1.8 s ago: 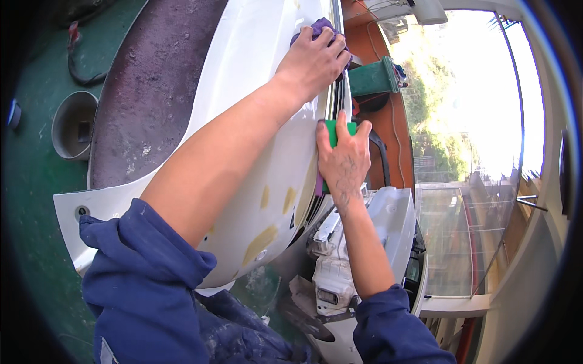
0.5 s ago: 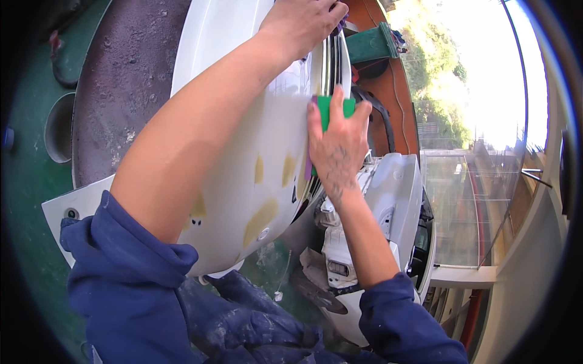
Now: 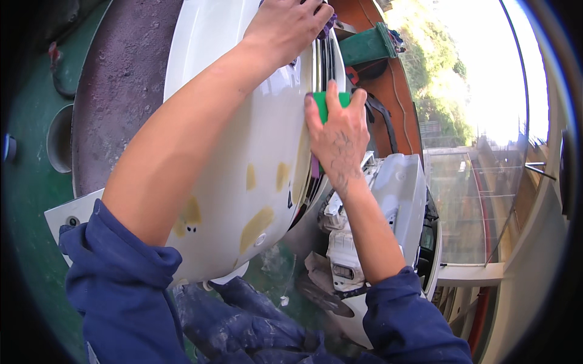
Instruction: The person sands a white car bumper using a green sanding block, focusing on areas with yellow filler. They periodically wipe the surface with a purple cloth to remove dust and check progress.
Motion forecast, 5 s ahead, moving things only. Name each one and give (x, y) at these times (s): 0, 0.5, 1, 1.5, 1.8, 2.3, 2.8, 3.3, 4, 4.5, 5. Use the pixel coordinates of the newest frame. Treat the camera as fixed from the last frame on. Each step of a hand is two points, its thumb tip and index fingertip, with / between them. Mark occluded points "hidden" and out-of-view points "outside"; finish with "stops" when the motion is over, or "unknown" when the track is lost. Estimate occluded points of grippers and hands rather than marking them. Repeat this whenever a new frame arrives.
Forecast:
green sanding block with purple sandpaper: (328, 123) (354, 229) (302, 288) (301, 301) (315, 262) (349, 201) (366, 138) (330, 82) (335, 103) (286, 117) (276, 157)
purple cloth: (314, 20) (310, 16) (308, 142) (287, 8) stops
left hand: (310, 22)/(317, 8) (291, 32)/(318, 12) (285, 164)/(295, 160) (297, 78)/(302, 38) (293, 186)/(278, 146) (287, 106)/(261, 74) (298, 175)/(266, 163) (308, 136)/(274, 127) (309, 181)/(281, 198) (315, 180)/(285, 193) (311, 182)/(284, 195)
right hand: (308, 97)/(331, 86) (344, 233)/(375, 193) (300, 278)/(303, 255) (311, 285)/(294, 273) (322, 244)/(303, 234) (349, 185)/(333, 184) (367, 130)/(343, 118) (335, 103)/(319, 92) (355, 113)/(322, 129) (300, 122)/(279, 147) (293, 151)/(276, 180)

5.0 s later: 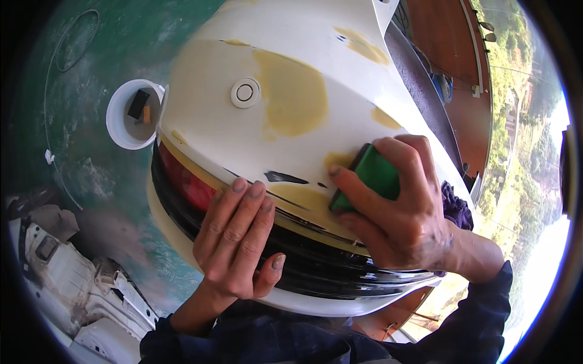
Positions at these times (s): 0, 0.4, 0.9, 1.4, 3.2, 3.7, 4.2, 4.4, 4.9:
green sanding block with purple sandpaper: (373, 182) (352, 166) (343, 157) (347, 223) (349, 131) (334, 117) (283, 63) (322, 90) (271, 57)
left hand: (272, 249)/(263, 198) (269, 248)/(261, 200) (262, 241)/(256, 196) (260, 242)/(252, 199) (275, 241)/(266, 196) (279, 242)/(274, 198) (275, 245)/(274, 201) (274, 246)/(273, 204) (270, 253)/(277, 216)
right hand: (347, 220)/(338, 174) (335, 211)/(319, 169) (320, 204)/(315, 131) (335, 257)/(331, 190) (328, 162)/(315, 112) (291, 101)/(292, 55) (249, 59)/(255, 31) (286, 87)/(280, 53) (237, 71)/(233, 50)

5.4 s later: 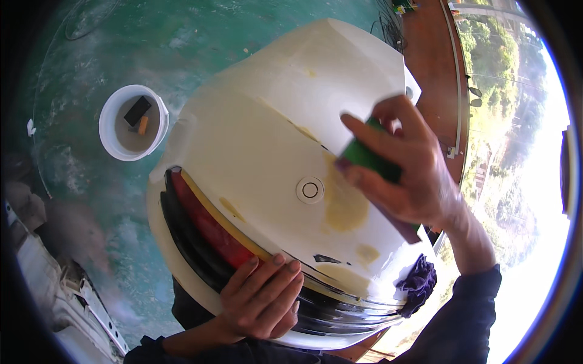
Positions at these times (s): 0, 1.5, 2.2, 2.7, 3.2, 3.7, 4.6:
green sanding block with purple sandpaper: (378, 173) (358, 161) (361, 178) (357, 170) (357, 160) (387, 204) (386, 209)
left hand: (290, 307)/(296, 277) (289, 301)/(296, 269) (291, 302)/(298, 270) (291, 302)/(299, 270) (292, 302)/(298, 271) (291, 304)/(296, 273) (281, 298)/(284, 267)
right hand: (347, 169)/(351, 116) (332, 135)/(340, 107) (356, 207)/(331, 168) (352, 210)/(330, 171) (349, 204)/(334, 166) (373, 234)/(367, 198) (366, 230)/(363, 198)

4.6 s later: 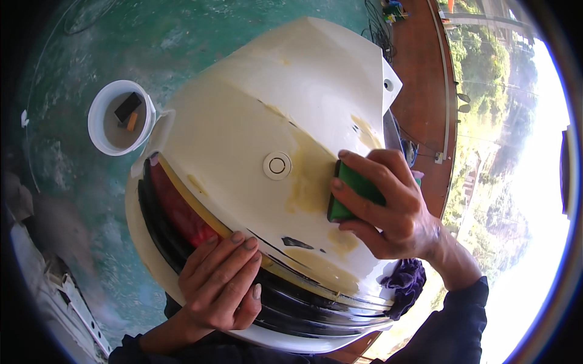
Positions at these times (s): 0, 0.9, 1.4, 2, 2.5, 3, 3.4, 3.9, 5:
green sanding block with purple sandpaper: (361, 192) (349, 194) (319, 128) (324, 175) (333, 125) (345, 165) (312, 133) (319, 141) (347, 200)
right hand: (340, 216)/(334, 179) (330, 212)/(327, 162) (299, 134)/(311, 90) (303, 169)/(308, 119) (315, 129)/(324, 85) (333, 187)/(335, 137) (301, 144)/(290, 102) (316, 167)/(298, 123) (335, 221)/(323, 181)

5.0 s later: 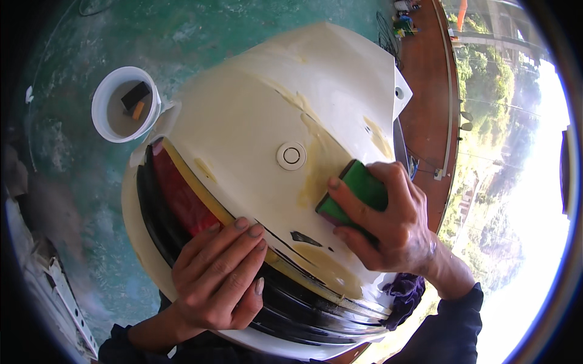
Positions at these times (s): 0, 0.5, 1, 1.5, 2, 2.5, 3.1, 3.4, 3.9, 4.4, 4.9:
green sanding block with purple sandpaper: (357, 198) (347, 161) (334, 191) (341, 166) (332, 157) (341, 113) (337, 110) (448, 165) (403, 332) (376, 346) (362, 358)
left hand: (250, 281)/(260, 243) (251, 280)/(258, 241) (252, 283)/(261, 243) (248, 283)/(253, 242) (248, 283)/(255, 243) (255, 280)/(263, 240) (248, 283)/(254, 240) (275, 249)/(276, 183) (383, 253)/(399, 202) (296, 159)/(285, 96) (300, 243)/(323, 183)
right hand: (342, 220)/(334, 177) (334, 195)/(327, 147) (324, 228)/(312, 181) (330, 201)/(323, 155) (308, 152)/(330, 112) (322, 100)/(344, 80) (325, 98)/(346, 73) (454, 139)/(462, 119) (417, 330)/(424, 308) (395, 345)/(393, 321) (388, 359)/(378, 332)

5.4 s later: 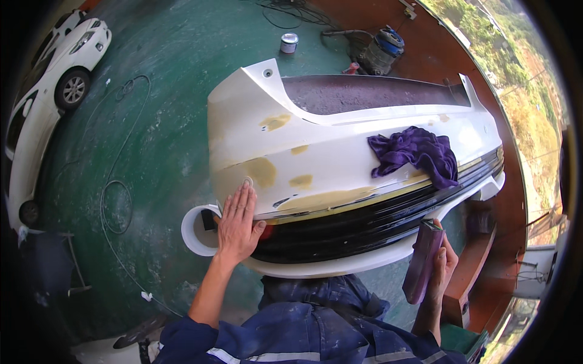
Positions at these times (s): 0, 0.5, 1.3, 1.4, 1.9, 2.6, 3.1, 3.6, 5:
green sanding block with purple sandpaper: (423, 260) (431, 247) (349, 180) (355, 184) (351, 185) (355, 183) (352, 185) (339, 183) (358, 153)
left hand: (269, 222)/(255, 189) (377, 239)/(372, 199) (329, 241)/(320, 217) (329, 242)/(318, 218) (333, 242)/(319, 218) (329, 240)/(318, 217) (325, 241)/(317, 219) (324, 240)/(316, 218) (323, 237)/(313, 214)
right hand: (441, 250)/(428, 229) (432, 250)/(437, 220) (356, 205)/(332, 188) (361, 205)/(338, 190) (358, 207)/(332, 193) (358, 202)/(335, 189) (358, 205)/(334, 192) (354, 204)/(330, 191) (342, 168)/(330, 126)

